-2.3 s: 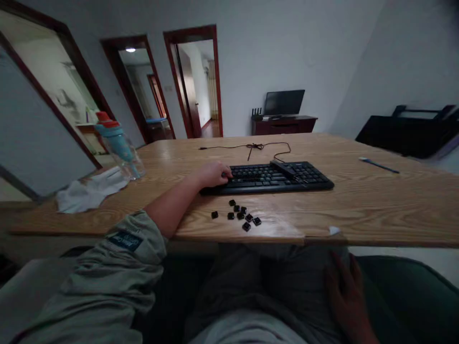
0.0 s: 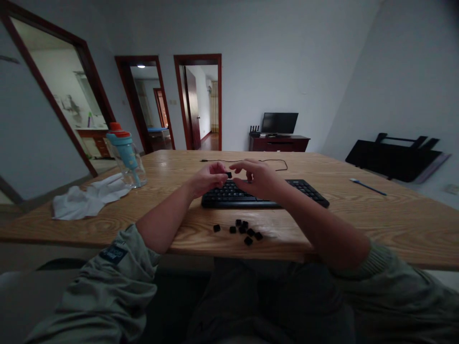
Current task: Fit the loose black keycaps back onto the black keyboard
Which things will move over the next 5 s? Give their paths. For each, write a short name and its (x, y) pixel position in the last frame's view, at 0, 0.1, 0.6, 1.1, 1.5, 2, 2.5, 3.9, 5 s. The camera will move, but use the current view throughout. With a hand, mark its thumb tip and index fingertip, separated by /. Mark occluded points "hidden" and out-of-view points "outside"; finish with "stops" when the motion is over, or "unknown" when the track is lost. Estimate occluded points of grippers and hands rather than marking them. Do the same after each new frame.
black keycap: (229, 175) (229, 175) (235, 171) (236, 171) (234, 170) (229, 173) (229, 176) (240, 190) hidden
left hand: (229, 178)/(224, 173) (232, 179)/(224, 174) (234, 178)/(232, 173) (234, 175)/(235, 173) (235, 172)/(234, 171) (230, 175)/(231, 175) (231, 178)/(233, 179) (217, 172)/(221, 170) (232, 201)/(235, 199)
right hand: (237, 181)/(230, 170) (232, 182)/(226, 173) (236, 173)/(232, 176) (237, 173)/(233, 177) (236, 174)/(235, 171) (234, 180)/(233, 173) (234, 182)/(229, 177) (242, 192)/(238, 193) (249, 188)/(243, 188)

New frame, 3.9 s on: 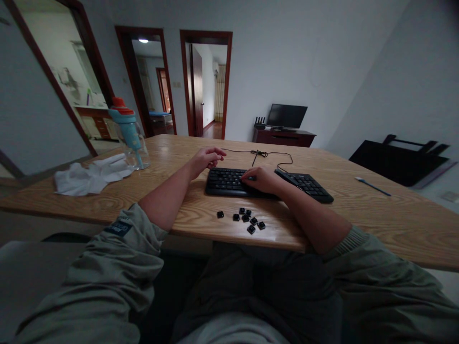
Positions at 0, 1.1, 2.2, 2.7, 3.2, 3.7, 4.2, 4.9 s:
black keycap: (242, 210) (242, 210) (237, 167) (241, 170) (241, 168) (239, 171) (249, 181) (249, 186)
left hand: (221, 159)/(225, 157) (234, 189)/(237, 188) (237, 168)/(236, 167) (242, 170)/(240, 173) (240, 169)/(239, 170) (239, 175)/(237, 176) (230, 161)/(227, 163) (231, 165)/(228, 167)
right hand: (245, 182)/(240, 183) (253, 178)/(246, 177) (247, 173)/(243, 164) (242, 176)/(240, 170) (243, 174)/(241, 167) (243, 179)/(237, 172) (253, 184)/(247, 182) (256, 189)/(248, 188)

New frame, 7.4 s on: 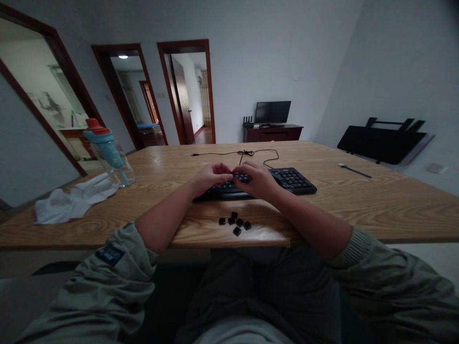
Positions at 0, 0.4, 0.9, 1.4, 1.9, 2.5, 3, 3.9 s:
black keycap: (233, 175) (233, 174) (232, 176) (232, 174) (232, 173) (233, 173) (235, 181) (236, 184)
left hand: (236, 178)/(230, 174) (233, 177)/(231, 175) (233, 179)/(231, 178) (235, 178)/(231, 175) (232, 176)/(230, 176) (219, 169)/(223, 168) (209, 163)/(213, 163) (212, 165)/(216, 167)
right hand: (236, 179)/(234, 175) (236, 180)/(235, 176) (236, 182)/(232, 176) (235, 180)/(234, 176) (233, 179)/(233, 175) (236, 178)/(231, 175) (238, 183)/(233, 185) (238, 187)/(233, 185)

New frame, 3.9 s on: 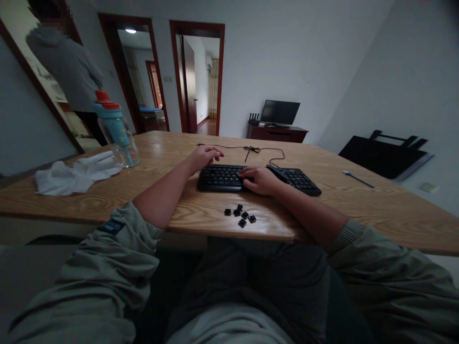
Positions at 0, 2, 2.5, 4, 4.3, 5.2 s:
black keycap: (240, 207) hidden (249, 166) (243, 167) stops
left hand: (220, 155)/(224, 158) (249, 182)/(268, 173) (245, 179)/(248, 167) (245, 172)/(244, 168) (246, 170)/(244, 165) (240, 169)/(238, 170)
right hand: (243, 181)/(237, 178) (245, 203)/(243, 202) (249, 168)/(252, 165) (246, 173)/(242, 165) (246, 173)/(242, 165) (244, 174)/(238, 169)

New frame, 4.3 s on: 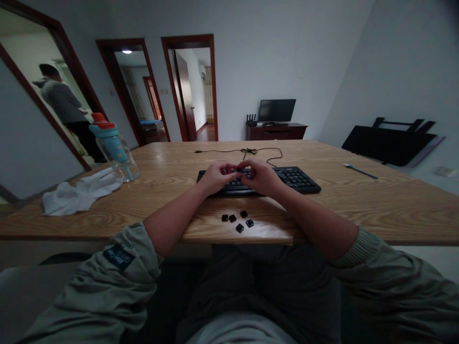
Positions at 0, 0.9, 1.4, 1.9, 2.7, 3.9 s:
black keycap: (238, 171) (235, 172) (234, 174) (243, 178) stops
left hand: (241, 174)/(240, 169) (235, 174)/(234, 174) (233, 176)/(232, 176) (219, 163)/(221, 163) stops
right hand: (242, 177)/(238, 169) (240, 178)/(234, 173) (239, 178)/(235, 174) (247, 181)/(241, 179) stops

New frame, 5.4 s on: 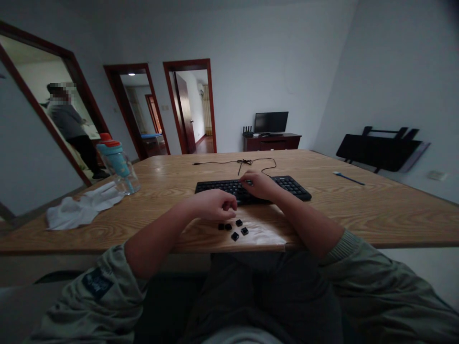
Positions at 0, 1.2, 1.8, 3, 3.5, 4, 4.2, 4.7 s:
black keycap: (221, 226) (234, 178) (234, 180) (234, 180) (232, 180) (232, 180) (232, 180) (235, 182)
left hand: (233, 216)/(233, 215) (234, 178)/(230, 177) (234, 180)/(232, 181) (234, 184)/(233, 182) (234, 181)/(231, 184) stops
right hand: (244, 184)/(239, 184) (236, 184)/(234, 178) (235, 184)/(233, 180) (236, 186)/(232, 182) (236, 187)/(230, 180) (236, 186)/(231, 179) (235, 187)/(231, 181) (239, 188)/(236, 184)

